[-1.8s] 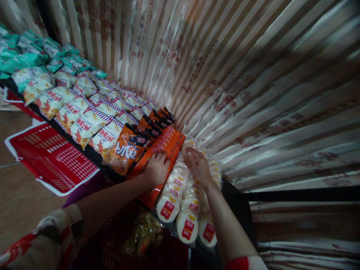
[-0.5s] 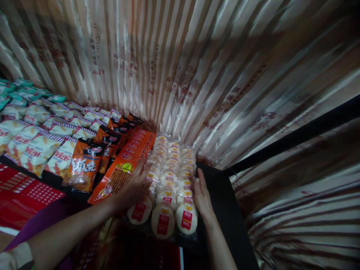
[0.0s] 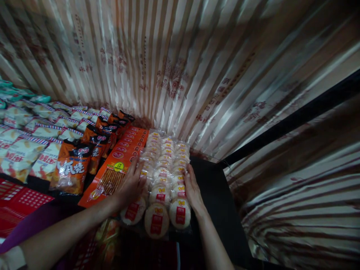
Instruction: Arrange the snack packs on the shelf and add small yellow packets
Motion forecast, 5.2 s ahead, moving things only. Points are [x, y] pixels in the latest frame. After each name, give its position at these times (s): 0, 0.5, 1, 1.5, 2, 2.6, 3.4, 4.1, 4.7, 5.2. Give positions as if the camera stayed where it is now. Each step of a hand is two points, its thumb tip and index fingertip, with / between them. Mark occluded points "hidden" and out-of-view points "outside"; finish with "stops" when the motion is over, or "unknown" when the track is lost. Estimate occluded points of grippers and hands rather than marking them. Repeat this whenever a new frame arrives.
row of clear-wrapped round rice crackers: [161, 183] [161, 183] [161, 183] [162, 182] [162, 182] [162, 181] [162, 181] [162, 181] [162, 181] [162, 173]
left hand: [143, 176]/[145, 162] [145, 172]/[146, 157] [149, 183]/[153, 165] [165, 239]/[177, 217] [163, 231]/[177, 216] [160, 204]/[170, 187] [167, 161]/[166, 149] [170, 163]/[168, 150] [171, 162]/[169, 150] unknown
right hand: [188, 174]/[188, 165] [188, 174]/[188, 165] [189, 173]/[188, 165] [191, 173]/[189, 165] [190, 174]/[188, 166] [194, 170]/[194, 162] [169, 150]/[170, 143] [170, 151]/[170, 144] [172, 150]/[171, 143] [168, 134]/[165, 132]

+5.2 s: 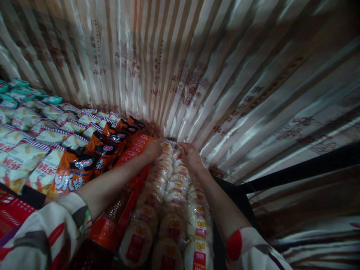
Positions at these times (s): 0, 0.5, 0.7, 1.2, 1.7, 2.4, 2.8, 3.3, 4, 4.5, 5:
row of clear-wrapped round rice crackers: [156, 193] [157, 185] [157, 184] [156, 184] [156, 185] [156, 185] [156, 184] [155, 186] [155, 186] [154, 189] [154, 191]
row of clear-wrapped round rice crackers: [176, 201] [177, 193] [176, 192] [176, 192] [176, 192] [175, 192] [175, 192] [176, 193] [176, 194] [175, 199] [175, 202]
right hand: [181, 147]/[177, 143] [174, 145]/[172, 144] [176, 146]/[174, 147] [175, 145]/[174, 146] [175, 145]/[173, 144] [174, 149]/[175, 151] [174, 149]/[174, 151] [175, 149]/[173, 149] [176, 149]/[174, 148] [176, 153]/[174, 155] [175, 154]/[174, 155]

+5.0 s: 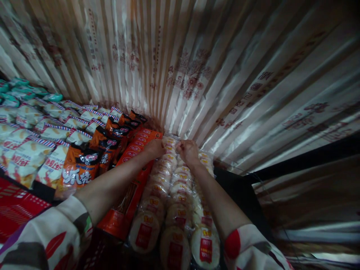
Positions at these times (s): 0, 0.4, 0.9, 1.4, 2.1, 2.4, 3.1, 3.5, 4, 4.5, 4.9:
row of clear-wrapped round rice crackers: [181, 194] [181, 194] [180, 193] [179, 195] [180, 195] [179, 196] [180, 197] [180, 197] [179, 199] stops
right hand: [179, 147]/[177, 149] [178, 146]/[178, 148] [176, 151]/[177, 151] [177, 151]/[175, 153] [176, 151]/[176, 149] [175, 157]/[174, 157] [174, 158]/[173, 156] [174, 158]/[173, 157] [174, 165]/[174, 166] [175, 165]/[174, 168] [175, 168]/[172, 167]

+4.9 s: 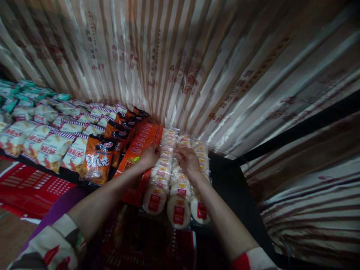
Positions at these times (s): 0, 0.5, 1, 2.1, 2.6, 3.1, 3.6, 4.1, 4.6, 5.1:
left hand: [158, 153]/[159, 153] [159, 152]/[159, 152] [155, 159]/[154, 160] [154, 168]/[153, 168] [153, 169]/[154, 170] [153, 167]/[154, 169] [151, 174]/[150, 174] [150, 180]/[151, 181] [151, 178]/[151, 178] [159, 192]/[162, 195]
right hand: [176, 153]/[174, 153] [175, 157]/[173, 158] [175, 156]/[173, 158] [173, 163]/[172, 165] [172, 163]/[171, 165] [171, 170]/[171, 170] [170, 169]/[170, 171] [170, 169]/[170, 171] [166, 183]/[166, 184] [165, 185]/[165, 188]

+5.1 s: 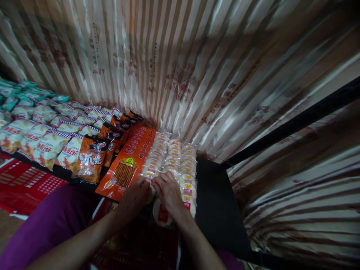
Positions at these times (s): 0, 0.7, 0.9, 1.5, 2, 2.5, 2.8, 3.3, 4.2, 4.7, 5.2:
row of clear-wrapped round rice crackers: [168, 180] [173, 174] [171, 176] [169, 177] stops
left hand: [148, 190]/[150, 193] [167, 155]/[168, 157] [173, 141]/[176, 143] [175, 136]/[174, 136] [174, 137]/[173, 138] [174, 138]/[175, 138] [175, 136]/[174, 137] [175, 138]/[174, 139] [173, 145]/[172, 145] stops
right hand: [153, 183]/[153, 186] [189, 142]/[186, 142] [186, 140]/[184, 142] [182, 139]/[181, 141] [182, 140]/[181, 141] [182, 143]/[180, 145] [182, 141]/[181, 142] [182, 145]/[182, 147] [183, 146]/[182, 148] [181, 153]/[180, 152] [179, 155]/[179, 156]

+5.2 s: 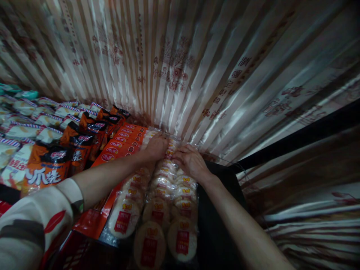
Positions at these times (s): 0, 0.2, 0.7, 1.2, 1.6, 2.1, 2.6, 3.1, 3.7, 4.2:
left hand: [166, 146]/[165, 146] [165, 146]/[165, 146] [165, 146]/[165, 145] [165, 153]/[164, 152] [163, 152]/[164, 152] [162, 151]/[165, 152] [163, 154]/[164, 155] [160, 166]/[163, 165] [159, 166]/[162, 166] [159, 166]/[160, 167]
right hand: [173, 160]/[173, 160] [173, 160]/[175, 159] [175, 157]/[175, 160] [176, 156]/[175, 158] [175, 163]/[174, 163] [174, 164]/[176, 169] [176, 162]/[177, 166] [175, 166]/[174, 166] [172, 173]/[173, 175] [173, 173]/[172, 177]

